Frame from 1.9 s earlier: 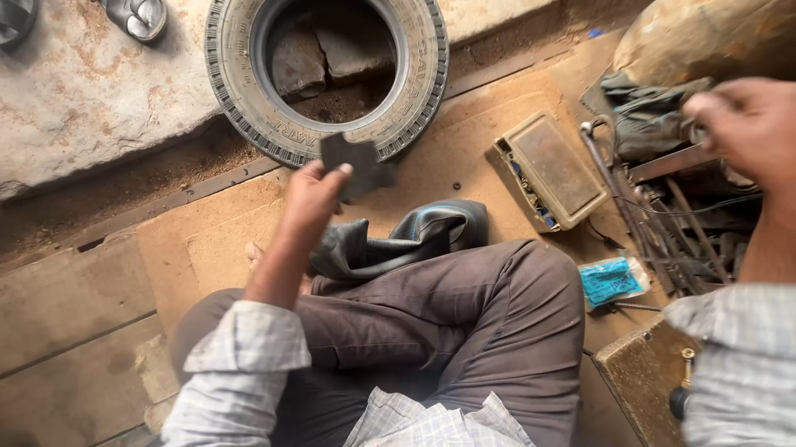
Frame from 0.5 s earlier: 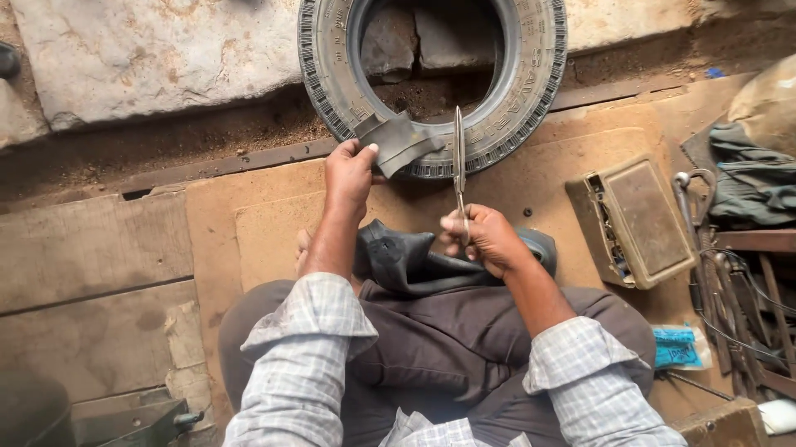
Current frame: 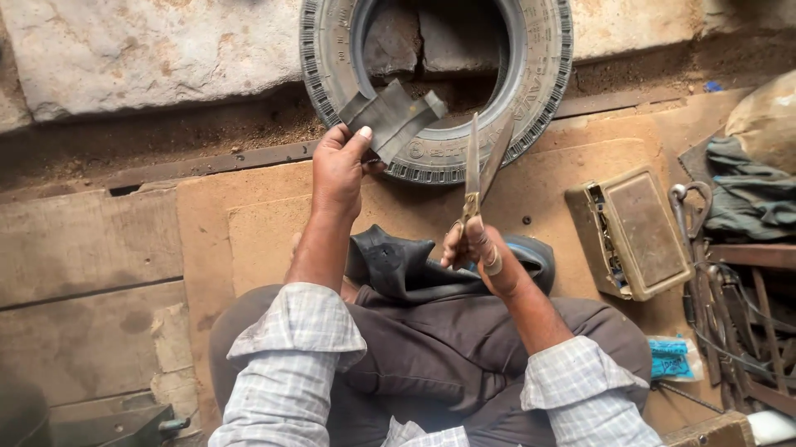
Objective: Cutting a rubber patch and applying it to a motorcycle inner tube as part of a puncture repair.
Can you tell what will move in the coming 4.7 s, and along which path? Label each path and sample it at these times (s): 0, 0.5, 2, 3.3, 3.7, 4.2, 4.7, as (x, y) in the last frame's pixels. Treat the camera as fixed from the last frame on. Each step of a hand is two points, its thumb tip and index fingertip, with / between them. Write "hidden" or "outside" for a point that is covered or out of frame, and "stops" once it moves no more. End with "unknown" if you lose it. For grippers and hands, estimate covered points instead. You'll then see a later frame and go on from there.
dark rubber patch piece: (393, 119) (424, 154) (429, 156) (433, 171) stops
large brass-handled scissors: (474, 196) (444, 210) (444, 203) (446, 214) (448, 205) stops
left hand: (367, 128)/(370, 130) (413, 159)/(413, 147) (427, 163)/(431, 165) (431, 167)/(433, 168) stops
right hand: (484, 222)/(458, 247) (444, 240)/(438, 259) (440, 240)/(447, 256) (431, 250)/(435, 243) (447, 237)/(443, 245) (437, 241)/(445, 248) (437, 236)/(443, 244)

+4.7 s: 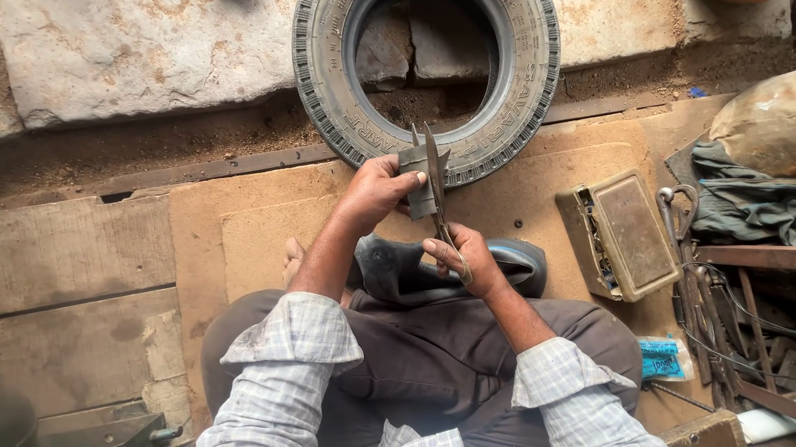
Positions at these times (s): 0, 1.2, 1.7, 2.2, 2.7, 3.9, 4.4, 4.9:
dark rubber patch piece: (422, 178) (427, 205) (426, 206) (411, 207) (368, 155) (424, 168) (419, 168) (412, 166)
large brass-handled scissors: (438, 209) (444, 212) (444, 208) (434, 198) (497, 170) (435, 201) stops
left hand: (422, 174)/(427, 173) (433, 180)/(437, 183) (434, 186)/(440, 186) (420, 186)/(429, 188) (369, 135)/(372, 138) (417, 160)/(416, 169) (421, 163)/(420, 173) (416, 160)/(416, 168)
right hand: (427, 242)/(433, 250) (436, 238)/(427, 237) (439, 235)/(430, 237) (430, 232)/(436, 244) (469, 201)/(475, 201) (432, 234)/(430, 239) (435, 232)/(429, 238) (430, 231)/(437, 245)

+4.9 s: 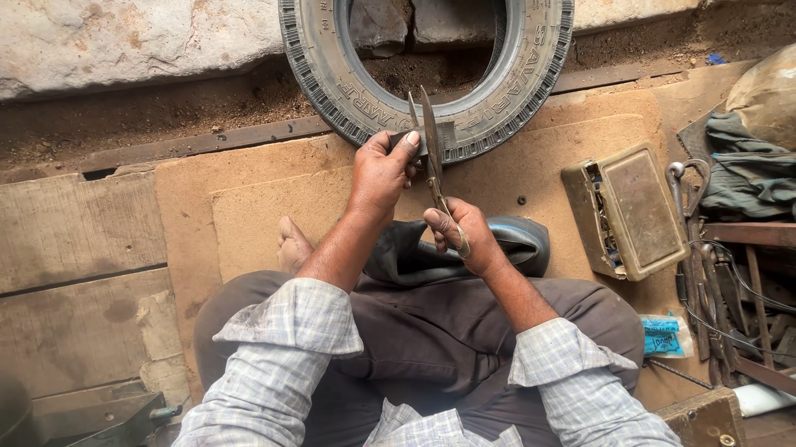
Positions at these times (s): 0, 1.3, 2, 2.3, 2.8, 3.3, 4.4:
dark rubber patch piece: (410, 142) (413, 155) (417, 157) (413, 160) (408, 130) (427, 151) (412, 132)
left hand: (415, 135)/(415, 143) (417, 150)/(418, 154) (419, 153)/(419, 155) (413, 149)/(412, 152) (412, 130)/(406, 138) (432, 154)/(432, 161) (414, 135)/(413, 140)
right hand: (429, 211)/(436, 226) (422, 213)/(434, 227) (430, 207)/(434, 223) (431, 205)/(435, 221) (432, 212)/(429, 220) (438, 209)/(426, 206) (430, 212)/(440, 221)

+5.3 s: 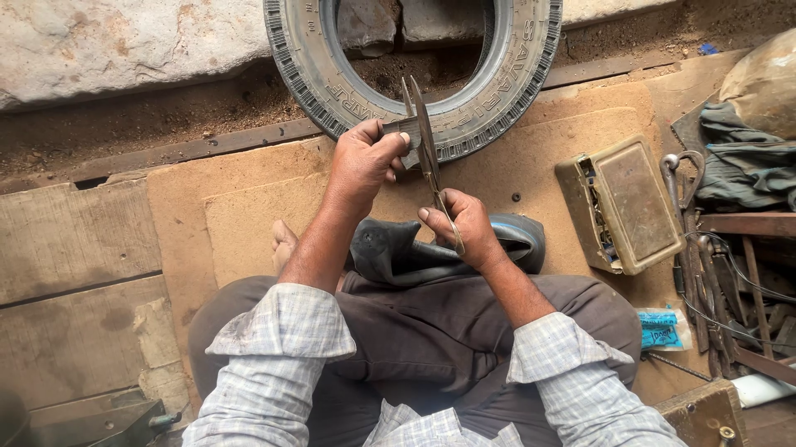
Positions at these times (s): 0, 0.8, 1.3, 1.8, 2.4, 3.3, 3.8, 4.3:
left hand: (404, 138)/(405, 141) (403, 142)/(401, 145) (412, 147)/(406, 153) (396, 130)/(393, 137) (420, 142)/(420, 151) (418, 153)/(418, 152) (411, 139)/(412, 143) (415, 147)/(417, 149)

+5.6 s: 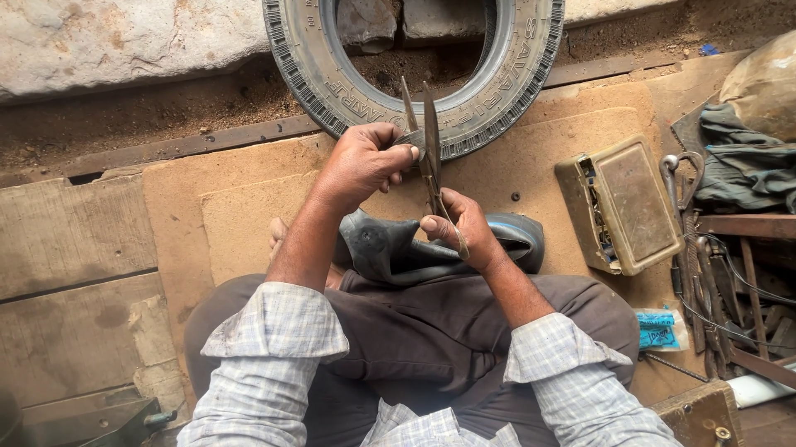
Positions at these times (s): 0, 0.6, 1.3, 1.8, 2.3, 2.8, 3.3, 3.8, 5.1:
dark rubber patch piece: (410, 144) (410, 146) (410, 149) (399, 139) (396, 134) (432, 166) (469, 252) (483, 308) (462, 301)
large brass-handled scissors: (430, 175) (430, 175) (428, 176) (429, 177) (442, 166) (493, 157) (537, 232) (554, 280) (484, 279)
left hand: (415, 151)/(413, 155) (412, 149)/(410, 155) (408, 153)/(403, 159) (395, 147)/(394, 149) (394, 139)/(391, 143) (425, 170)/(428, 163) (466, 253)/(460, 250) (466, 315)/(470, 292) (449, 298)/(453, 287)
right hand: (424, 222)/(426, 213) (422, 222)/(426, 215) (420, 221)/(426, 218) (420, 217)/(440, 224) (430, 211)/(433, 210) (448, 202)/(454, 186) (477, 269)/(490, 255) (491, 317)/(501, 301) (472, 308)/(465, 296)

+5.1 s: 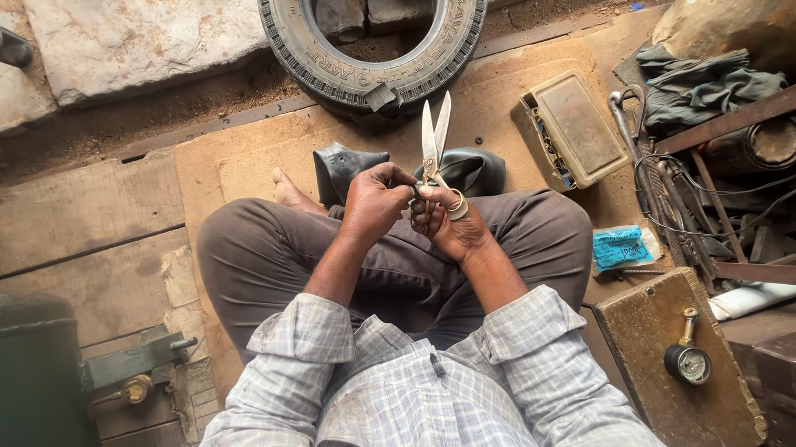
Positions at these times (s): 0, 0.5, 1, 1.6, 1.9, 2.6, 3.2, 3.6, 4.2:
dark rubber patch piece: (419, 191) (414, 191) (410, 190) (379, 183) (376, 186) (374, 189) (359, 169) (368, 140) (375, 115)
large brass-handled scissors: (432, 166) (436, 165) (431, 162) (401, 194) (401, 194) (403, 192) (430, 167) (434, 133) (412, 105)
left hand: (409, 189)/(412, 183) (397, 184)/(406, 179) (404, 187)/(404, 193) (372, 171)/(379, 175) (370, 172)/(377, 175) (369, 171)/(377, 174) (353, 162)/(361, 163) (356, 130)/(367, 123) (366, 109)/(374, 108)
right hand: (425, 190)/(422, 188) (427, 190)/(427, 193) (416, 194)/(416, 199) (387, 238)/(409, 214) (385, 242)/(415, 211) (383, 236)/(420, 214) (409, 198)/(424, 204) (445, 162)/(451, 152) (380, 117)/(383, 109)

